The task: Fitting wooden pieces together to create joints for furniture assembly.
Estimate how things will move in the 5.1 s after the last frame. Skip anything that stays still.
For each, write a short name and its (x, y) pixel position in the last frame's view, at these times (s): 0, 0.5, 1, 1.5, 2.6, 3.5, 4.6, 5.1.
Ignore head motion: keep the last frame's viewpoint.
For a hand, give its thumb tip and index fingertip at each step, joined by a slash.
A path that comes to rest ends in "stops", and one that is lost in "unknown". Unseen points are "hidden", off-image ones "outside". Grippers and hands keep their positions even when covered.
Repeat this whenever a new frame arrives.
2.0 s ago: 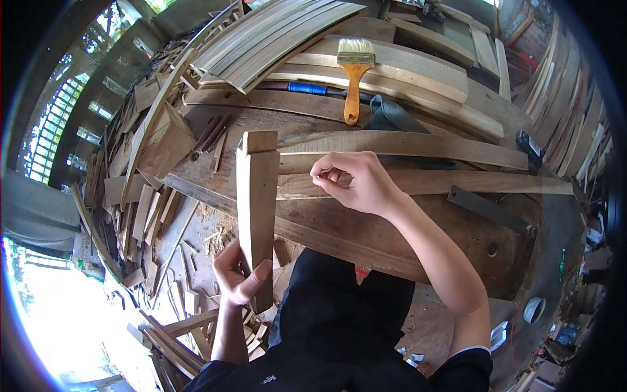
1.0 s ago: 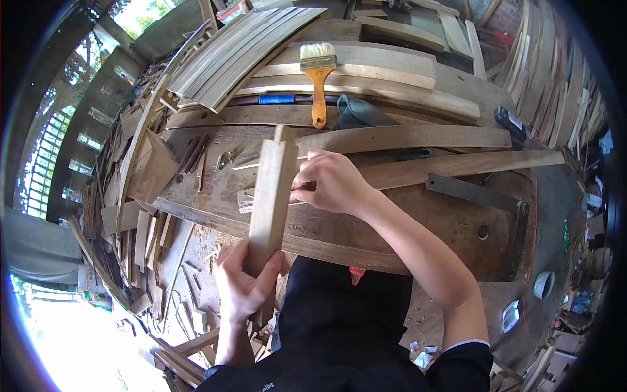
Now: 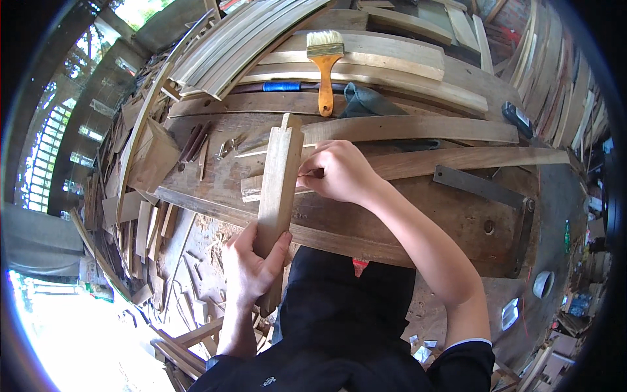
wooden rail with tenon end: (277, 196) (278, 195) (246, 189) (223, 207) (226, 203) (227, 203) (227, 206) (234, 208)
small thin wooden peg: (300, 174) (301, 175) (294, 176) hidden (261, 167) (254, 174) (246, 177) (255, 186)
left hand: (285, 236)/(269, 242) (286, 235)/(270, 240) (260, 234)/(242, 242) (238, 239)/(227, 252) (242, 237)/(233, 246) (243, 238)/(235, 247) (243, 241)/(234, 248) (249, 243)/(238, 249)
right hand: (302, 181)/(302, 177) (303, 181)/(305, 177) (300, 183)/(304, 179) (304, 170)/(309, 170) (265, 172)/(264, 168) (263, 175)/(255, 173) (261, 181)/(254, 180) (263, 186)/(261, 182)

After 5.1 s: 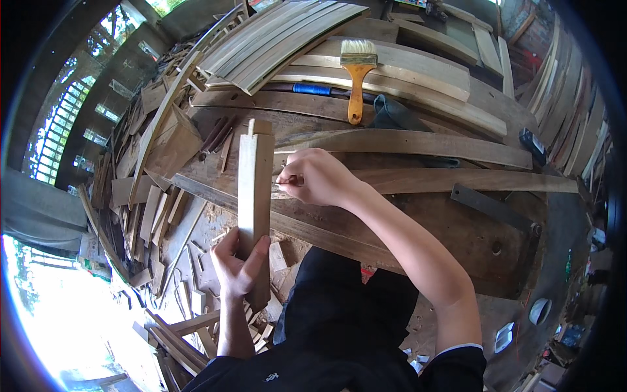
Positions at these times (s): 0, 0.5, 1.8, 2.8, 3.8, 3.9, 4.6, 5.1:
wooden rail with tenon end: (255, 203) (262, 207) (249, 209) (262, 190) (231, 203) (243, 210) (248, 211) (236, 198)
left hand: (266, 239)/(253, 244) (269, 240)/(256, 243) (259, 245)/(248, 248) (266, 231)/(249, 226) (241, 228)/(234, 230) (251, 232)/(243, 235) (259, 239)/(251, 239) (246, 233)/(237, 236)
right hand: (286, 184)/(284, 181) (289, 183)/(290, 180) (286, 182)/(289, 180) (334, 141)/(331, 137) (331, 143)/(328, 144) (301, 169)/(299, 167) (287, 183)/(288, 181) (340, 150)/(339, 152)

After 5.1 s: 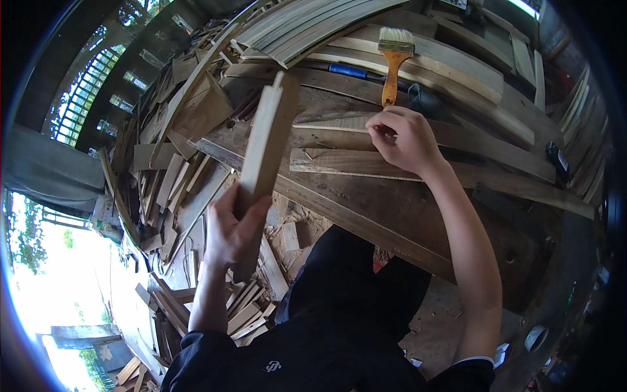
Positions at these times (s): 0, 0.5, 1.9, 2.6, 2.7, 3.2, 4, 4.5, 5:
wooden rail with tenon end: (261, 165) (148, 160) (283, 190) (290, 189) (291, 190) (284, 192) (287, 189) (305, 180) (328, 166)
small thin wooden peg: hidden hidden (334, 154) (344, 149) (343, 149) (346, 150) (343, 148) (342, 170) (349, 162)
left hand: (266, 200)/(256, 203) (186, 189)/(190, 170) (286, 234)/(282, 216) (293, 234)/(289, 210) (293, 234)/(290, 212) (289, 234)/(285, 214) (291, 234)/(287, 213) (310, 221)/(301, 209) (331, 203)/(316, 200)
right hand: (370, 130)/(369, 132) (374, 131)/(374, 133) (337, 151)/(337, 148) (343, 155)/(350, 151) (343, 154)/(351, 151) (347, 155)/(355, 150) (345, 156)/(352, 149) (346, 170)/(348, 167) (349, 166)/(353, 166)

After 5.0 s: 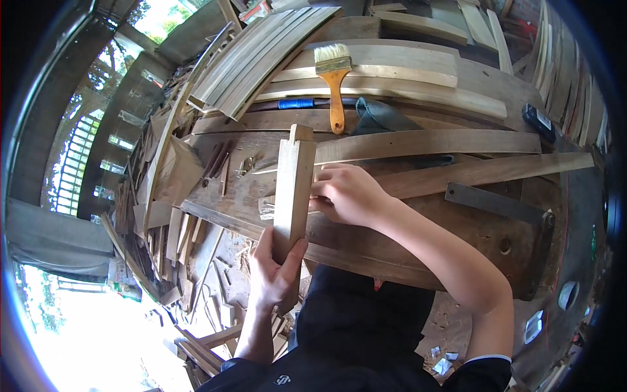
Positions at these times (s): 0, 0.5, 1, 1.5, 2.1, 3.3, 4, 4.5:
wooden rail with tenon end: (291, 208) (288, 214) (290, 215) (283, 214) (291, 216) (276, 204) (267, 202) (267, 204)
left hand: (302, 242)/(288, 241) (298, 245)/(283, 238) (301, 247)/(286, 240) (296, 250)/(283, 246) (301, 250)/(285, 248) (291, 241)/(277, 241) (280, 240)/(266, 240) (276, 244)/(264, 241)

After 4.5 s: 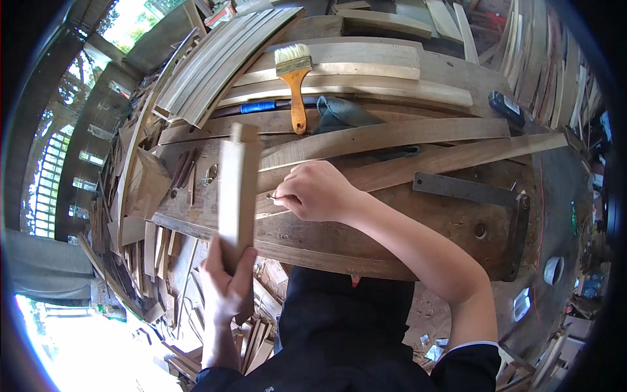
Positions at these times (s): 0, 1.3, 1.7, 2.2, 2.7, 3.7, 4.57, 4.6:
wooden rail with tenon end: (237, 210) (217, 213) (227, 204) (208, 207) (252, 227) (247, 219) (250, 224) (250, 224)
small thin wooden peg: (270, 197) (273, 196) (276, 193) (276, 192) (284, 193) (284, 183) (276, 192) (276, 192)
left hand: (249, 249)/(237, 247) (239, 254)/(227, 240) (245, 251)/(232, 240) (227, 247)/(214, 237) (261, 257)/(244, 245) (258, 255)/(246, 248) (262, 260)/(252, 253) (262, 260)/(252, 254)
right hand: (283, 200)/(285, 200) (285, 199)/(287, 198) (287, 198)/(287, 197) (286, 199)/(287, 197) (286, 198)/(288, 194) (292, 186)/(292, 185) (281, 196)/(286, 195) (281, 196)/(286, 194)

